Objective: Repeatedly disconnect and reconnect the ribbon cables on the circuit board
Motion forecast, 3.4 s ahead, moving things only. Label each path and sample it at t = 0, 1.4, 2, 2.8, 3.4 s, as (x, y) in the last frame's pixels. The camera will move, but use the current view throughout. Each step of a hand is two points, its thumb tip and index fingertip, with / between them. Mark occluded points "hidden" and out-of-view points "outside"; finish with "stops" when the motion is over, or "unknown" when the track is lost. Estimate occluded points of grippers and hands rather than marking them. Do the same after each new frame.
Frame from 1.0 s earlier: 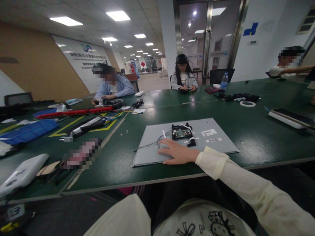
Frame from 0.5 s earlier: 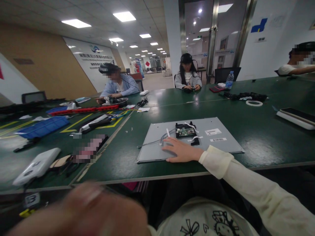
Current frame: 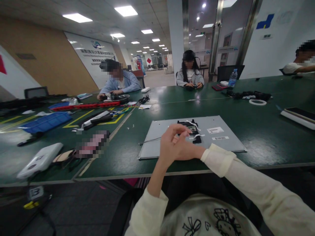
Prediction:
grey flat display panel: (192, 138) (235, 128) (248, 126) (253, 123) (253, 123)
circuit board in black housing with cables: (190, 128) (226, 117) (238, 116) (243, 115) (243, 115)
long white strip: hidden (213, 112) (226, 110) stops
wavy white ribbon strip: (194, 125) (236, 118) (248, 118) (252, 117) (252, 117)
left hand: (185, 132)/(186, 130) (168, 127)/(169, 128) (169, 130)/(171, 128) stops
right hand: (169, 157)/(163, 147) (199, 119)/(200, 116) (210, 114)/(213, 113) (218, 119)/(218, 117) (220, 117)/(221, 116)

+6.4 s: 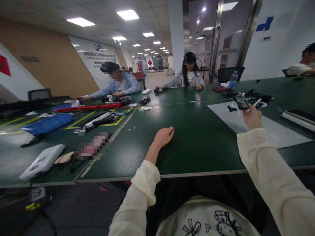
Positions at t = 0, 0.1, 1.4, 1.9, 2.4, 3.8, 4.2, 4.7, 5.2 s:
circuit board in black housing with cables: (242, 102) (235, 103) (189, 134) stops
long white strip: (230, 111) (230, 111) (230, 111) hidden hidden (180, 130) (180, 129) (178, 133) (176, 133)
left hand: (172, 132)/(173, 132) (172, 131)/(173, 131) (187, 138)/(186, 130) (186, 138)/(186, 130) (189, 133)/(186, 130) (185, 123)/(187, 123) (184, 123)/(187, 122) (191, 133)/(188, 126) (188, 141)/(187, 130)
right hand: (248, 107)/(248, 104) (243, 106)/(243, 104) (207, 119)/(206, 120) unknown

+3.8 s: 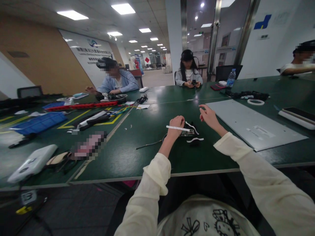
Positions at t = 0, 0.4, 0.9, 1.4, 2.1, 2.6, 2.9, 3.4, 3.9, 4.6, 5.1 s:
grey flat display panel: (252, 123) (252, 123) (252, 123) (251, 123) (247, 123) (240, 124) (232, 124) (223, 125) (211, 129) (196, 135) (191, 137)
circuit board in black housing with cables: (187, 132) (187, 132) (187, 132) (187, 132) (187, 132) (187, 129) (185, 125) (184, 123) (184, 121) (184, 121) (186, 123)
long white strip: (178, 128) (178, 128) (176, 132) (174, 132) (175, 132) (174, 131) (172, 129) (170, 128) (169, 127) (169, 126) (172, 128)
wavy white ribbon strip: (192, 127) (192, 127) (192, 127) (192, 127) (192, 126) (192, 123) (190, 119) (189, 116) (189, 114) (189, 114) (191, 117)
left hand: (183, 121)/(185, 122) (182, 122)/(185, 121) (189, 132)/(186, 125) (186, 140)/(185, 129) (187, 139)/(182, 130) (187, 135)/(181, 128) (185, 132)/(180, 125) (184, 130)/(179, 124) (183, 128)/(178, 122) (183, 128)/(178, 122) (186, 130)/(180, 123)
right hand: (200, 109)/(198, 107) (214, 109)/(213, 107) (224, 114)/(228, 112) (224, 116)/(228, 116) (219, 116)/(222, 115) (212, 118)/(216, 116) (206, 119)/(211, 117) (196, 125)/(200, 120) (190, 138)/(190, 132) (190, 160)/(180, 148) (193, 168)/(179, 156)

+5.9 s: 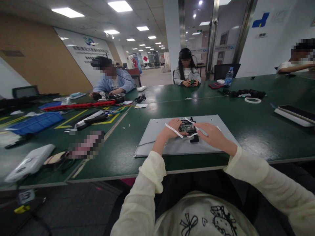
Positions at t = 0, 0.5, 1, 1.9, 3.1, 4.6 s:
long white strip: (174, 130) (175, 131) (176, 131) (168, 137) (161, 147) (181, 128)
left hand: (186, 134)/(181, 127) (187, 135)/(182, 127) (188, 133)/(185, 128) (179, 135)/(174, 127) (169, 141)/(165, 133) (185, 124)/(185, 121)
right hand: (198, 133)/(192, 128) (203, 129)/(201, 123) (203, 129)/(201, 124) (203, 129)/(200, 124) (202, 129)/(198, 125) (203, 120)/(199, 120)

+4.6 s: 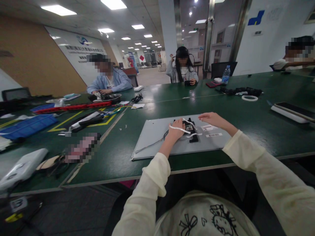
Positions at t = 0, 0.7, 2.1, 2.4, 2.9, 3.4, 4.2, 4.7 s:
right hand: (201, 120)/(197, 119) (185, 121)/(184, 121) (185, 120)/(183, 119) (186, 119)/(184, 118) (191, 119)/(188, 117) (193, 125)/(194, 125) stops

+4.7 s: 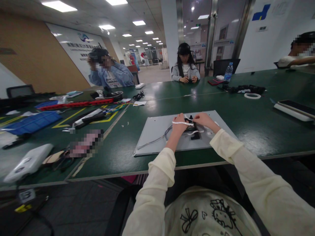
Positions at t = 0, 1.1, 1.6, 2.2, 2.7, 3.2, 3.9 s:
long white strip: (183, 123) (183, 123) (183, 122) (174, 117) (174, 117) (175, 116) (180, 118)
wavy white ribbon strip: (190, 119) (191, 118) (192, 111) (189, 108) (189, 113) (190, 116) (189, 116)
left hand: (186, 121)/(184, 117) (186, 121)/(185, 117) (186, 121)/(185, 117) (182, 106)/(184, 112) (183, 113)/(184, 114) (183, 111)/(183, 113) (182, 114)/(186, 112)
right hand: (194, 120)/(194, 122) (196, 117)/(194, 117) (196, 109)/(194, 109) (198, 102)/(198, 103) (195, 114)/(195, 114) (193, 118)/(194, 118) (192, 117)/(193, 117)

